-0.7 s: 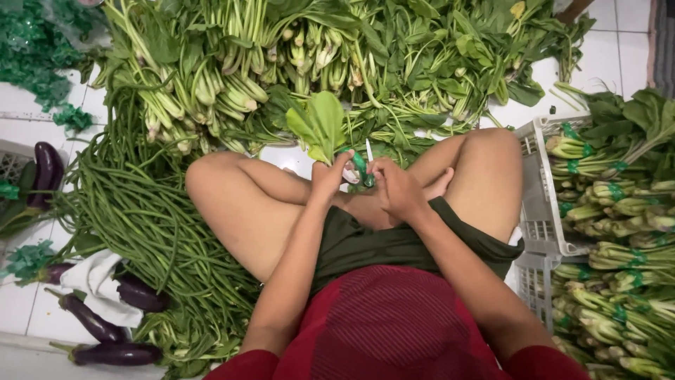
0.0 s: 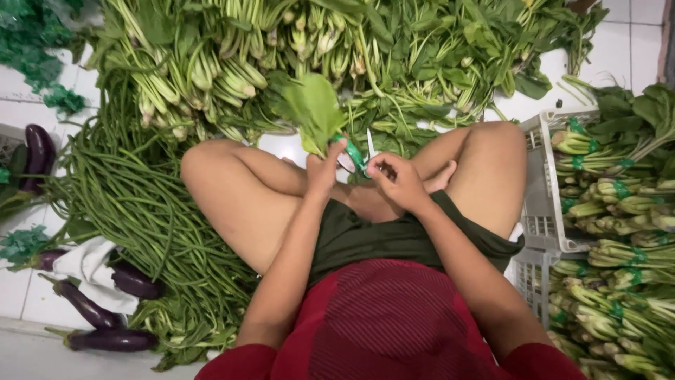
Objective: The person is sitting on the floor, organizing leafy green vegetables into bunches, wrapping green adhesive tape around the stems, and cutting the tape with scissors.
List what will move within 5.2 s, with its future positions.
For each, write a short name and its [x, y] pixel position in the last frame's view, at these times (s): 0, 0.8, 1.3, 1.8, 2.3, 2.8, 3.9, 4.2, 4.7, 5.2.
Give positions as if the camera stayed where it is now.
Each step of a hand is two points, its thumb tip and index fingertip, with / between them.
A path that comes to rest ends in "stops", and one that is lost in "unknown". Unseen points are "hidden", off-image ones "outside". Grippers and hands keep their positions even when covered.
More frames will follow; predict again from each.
small bunch of leafy greens: [315, 118] [304, 119] [324, 121] [337, 125] [335, 127] [336, 126] [332, 126] [333, 126] [340, 124] [334, 124]
roll of green tape: [350, 155] [342, 158] [354, 166] [360, 171] stops
left hand: [348, 135]/[333, 142] [336, 141]/[332, 147] [360, 151]/[349, 144] [371, 157]/[360, 153] [370, 153]/[359, 151] [367, 160]/[354, 158] [363, 151]/[352, 157] [362, 153]/[355, 162] [367, 161]/[353, 162] [365, 153]/[345, 151]
right hand: [368, 172]/[370, 171] [364, 194]/[375, 181] [355, 183]/[368, 167] [359, 185]/[369, 165] [358, 177]/[371, 178] [357, 177]/[369, 162] [360, 178]/[366, 160] [369, 167]/[366, 162] [373, 164]/[373, 164] [373, 170]/[374, 172]

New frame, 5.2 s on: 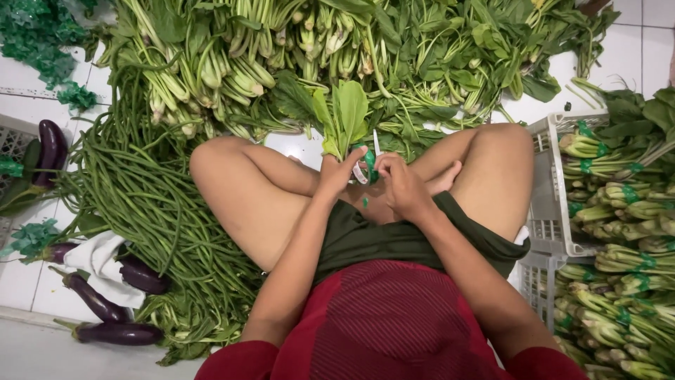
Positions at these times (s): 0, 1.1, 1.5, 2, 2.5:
small bunch of leafy greens: [342, 122] [341, 121] [321, 117] [318, 137] [329, 146]
roll of green tape: [365, 169] [368, 161] [367, 175] [378, 188] [377, 186]
left hand: [372, 152]/[352, 150] [356, 141]/[348, 150] [341, 149]/[348, 152] [360, 150]/[353, 139] [385, 162]/[375, 150]
right hand: [380, 169]/[380, 171] [381, 166]/[387, 158] [377, 178]/[381, 169] [381, 179]/[385, 166] [382, 172]/[384, 161]

